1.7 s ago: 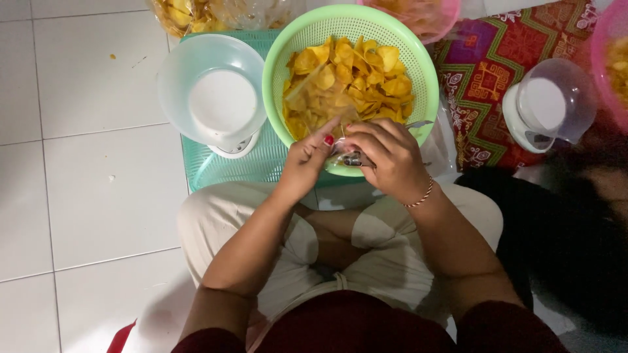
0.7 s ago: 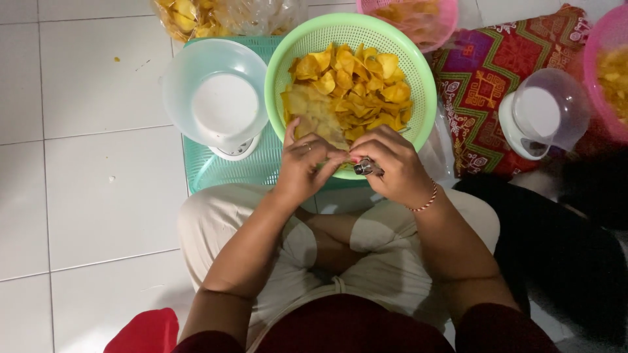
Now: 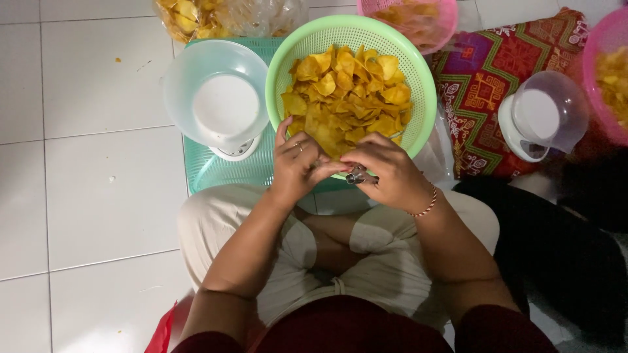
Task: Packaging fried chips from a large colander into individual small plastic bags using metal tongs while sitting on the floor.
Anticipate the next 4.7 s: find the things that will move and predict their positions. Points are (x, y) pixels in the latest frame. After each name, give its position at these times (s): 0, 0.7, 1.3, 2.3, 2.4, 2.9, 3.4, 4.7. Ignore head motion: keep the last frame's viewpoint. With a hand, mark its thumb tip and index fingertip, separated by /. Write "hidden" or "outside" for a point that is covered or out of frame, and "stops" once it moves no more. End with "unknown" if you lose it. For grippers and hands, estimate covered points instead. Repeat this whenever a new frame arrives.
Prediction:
metal tongs: (361, 175) (358, 179) (354, 182) (364, 197) (366, 194) (361, 196) (358, 199) (354, 200)
small clear plastic bag: (322, 135) (302, 140) (258, 148) (237, 159) (245, 164) (251, 156) (251, 139) (272, 124)
left hand: (350, 164)/(324, 163) (295, 131)/(329, 107) (305, 158)/(282, 108) (294, 163)/(282, 118) (308, 169)/(299, 124) (309, 164)/(311, 122) (303, 160)/(309, 118) (293, 145)/(286, 101)
right hand: (352, 163)/(346, 164) (351, 159)/(335, 161) (347, 183)/(331, 144) (353, 171)/(337, 156) (352, 171)/(345, 159) (352, 165)/(344, 158) (349, 184)/(327, 152) (352, 186)/(331, 167)

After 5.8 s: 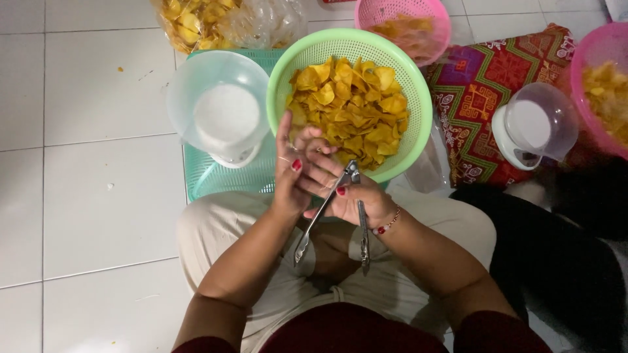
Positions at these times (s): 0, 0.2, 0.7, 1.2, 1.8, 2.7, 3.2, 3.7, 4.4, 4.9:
metal tongs: (343, 208) (344, 208) (345, 205) (343, 209) (344, 209) hidden hidden (344, 210) (342, 203) (366, 198)
small clear plastic bag: (280, 139) (278, 140) (274, 132) (274, 133) (274, 135) (269, 135) (267, 134) (268, 135) (256, 133) (250, 135)
left hand: (296, 162)/(284, 112) (289, 155)/(289, 113) (279, 145)/(287, 113) (281, 141)/(290, 112) (284, 144)/(293, 116) (285, 140)/(294, 114) (287, 142)/(296, 117) (282, 139)/(291, 113) (267, 137)/(276, 110) (242, 127)/(251, 103)

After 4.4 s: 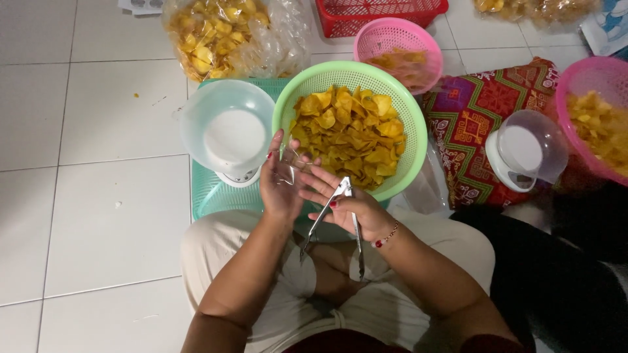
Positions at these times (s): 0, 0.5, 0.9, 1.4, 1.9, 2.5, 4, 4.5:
metal tongs: (339, 218) (362, 212) (388, 146) (360, 166) (359, 166) (365, 164) (370, 157) (368, 158)
left hand: (270, 155)/(279, 131) (247, 146)/(256, 125) (248, 147)/(258, 126) (253, 146)/(264, 129) (255, 145)/(265, 125) (255, 144)/(265, 123) stops
right hand: (331, 206)/(312, 167) (352, 192)/(327, 170) (423, 135)/(419, 130) (354, 167)/(363, 140) (348, 175)/(363, 139) (352, 172)/(368, 136) (353, 169)/(376, 128) (355, 166)/(372, 132)

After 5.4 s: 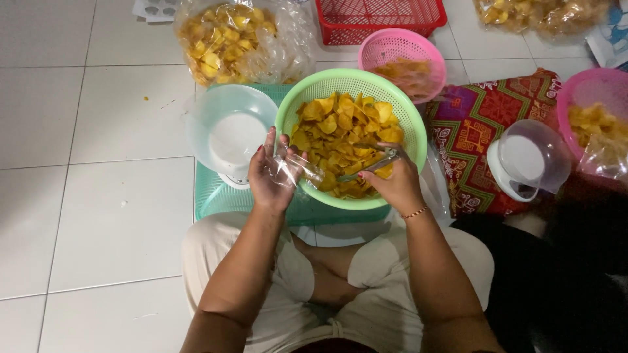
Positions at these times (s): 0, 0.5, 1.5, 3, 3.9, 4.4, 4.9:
metal tongs: (373, 161) (385, 154) (416, 134) (361, 175) (383, 134) (396, 137) (404, 136)
small clear plastic bag: (265, 157) (263, 158) (260, 149) (253, 147) stops
small yellow fried chip: hidden hidden hidden (288, 164) (272, 152) stops
left hand: (259, 148)/(271, 128) (258, 148)/(270, 129) (254, 143)/(268, 124) (251, 145)/(269, 127) (249, 146)/(263, 127) stops
right hand: (361, 173)/(378, 144) (373, 160)/(386, 149) (408, 137)/(428, 129) (349, 189)/(370, 168) (376, 142)/(387, 126) (387, 138)/(402, 133) (395, 140)/(413, 134)

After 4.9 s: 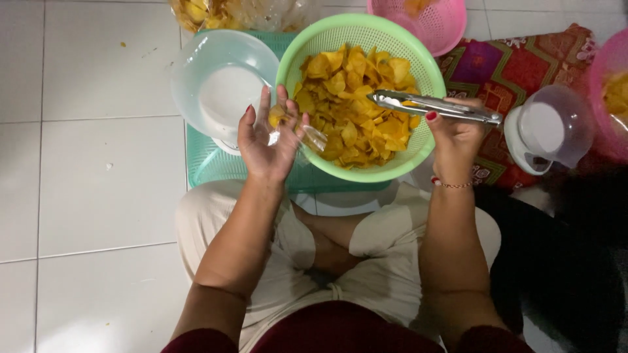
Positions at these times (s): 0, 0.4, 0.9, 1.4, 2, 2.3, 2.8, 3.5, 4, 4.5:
metal tongs: (434, 107) (439, 109) (438, 110) (435, 112) (441, 111) (441, 141) (339, 169) (399, 115) (401, 121) (384, 126)
small yellow fried chip: (277, 118) (278, 118) (279, 117) (279, 118) (280, 118) (278, 118) (281, 111) (268, 108) stops
right hand: (423, 111)/(444, 105) (430, 111)/(449, 106) (429, 114)/(449, 107) (426, 116)/(446, 108) (433, 114)/(452, 108) (438, 147)/(465, 131) (334, 183)/(346, 168) (386, 126)/(407, 109) (385, 124)/(403, 112) (369, 134)/(380, 119)

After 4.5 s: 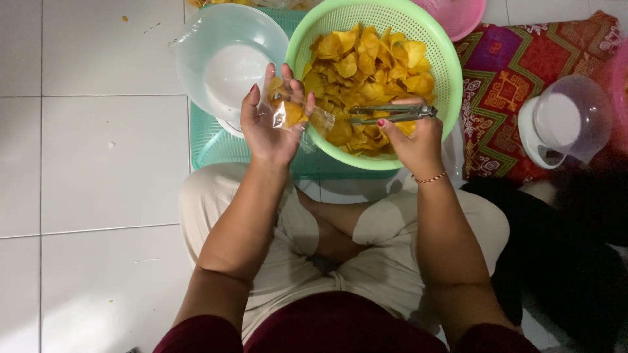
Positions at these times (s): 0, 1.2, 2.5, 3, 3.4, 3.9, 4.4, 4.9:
metal tongs: (394, 114) (413, 110) (356, 180) (371, 184) (359, 179) (376, 182) (391, 168) (510, 120)
small clear plastic bag: (269, 93) (271, 92) (270, 93) (272, 94) (283, 92) (279, 93) (308, 99) (304, 108)
left hand: (254, 87)/(268, 67) (260, 88)/(273, 66) (261, 91)/(276, 68) (255, 88)/(275, 65) (276, 96)/(297, 83) (275, 90)/(292, 84) (304, 103)/(323, 90) (272, 87)/(292, 69)
right hand: (378, 121)/(391, 106) (406, 118)/(421, 99) (346, 185)/(364, 184) (359, 187)/(378, 184) (351, 186)/(358, 178) (369, 195)/(387, 180) (379, 174)/(399, 161) (500, 130)/(550, 109)

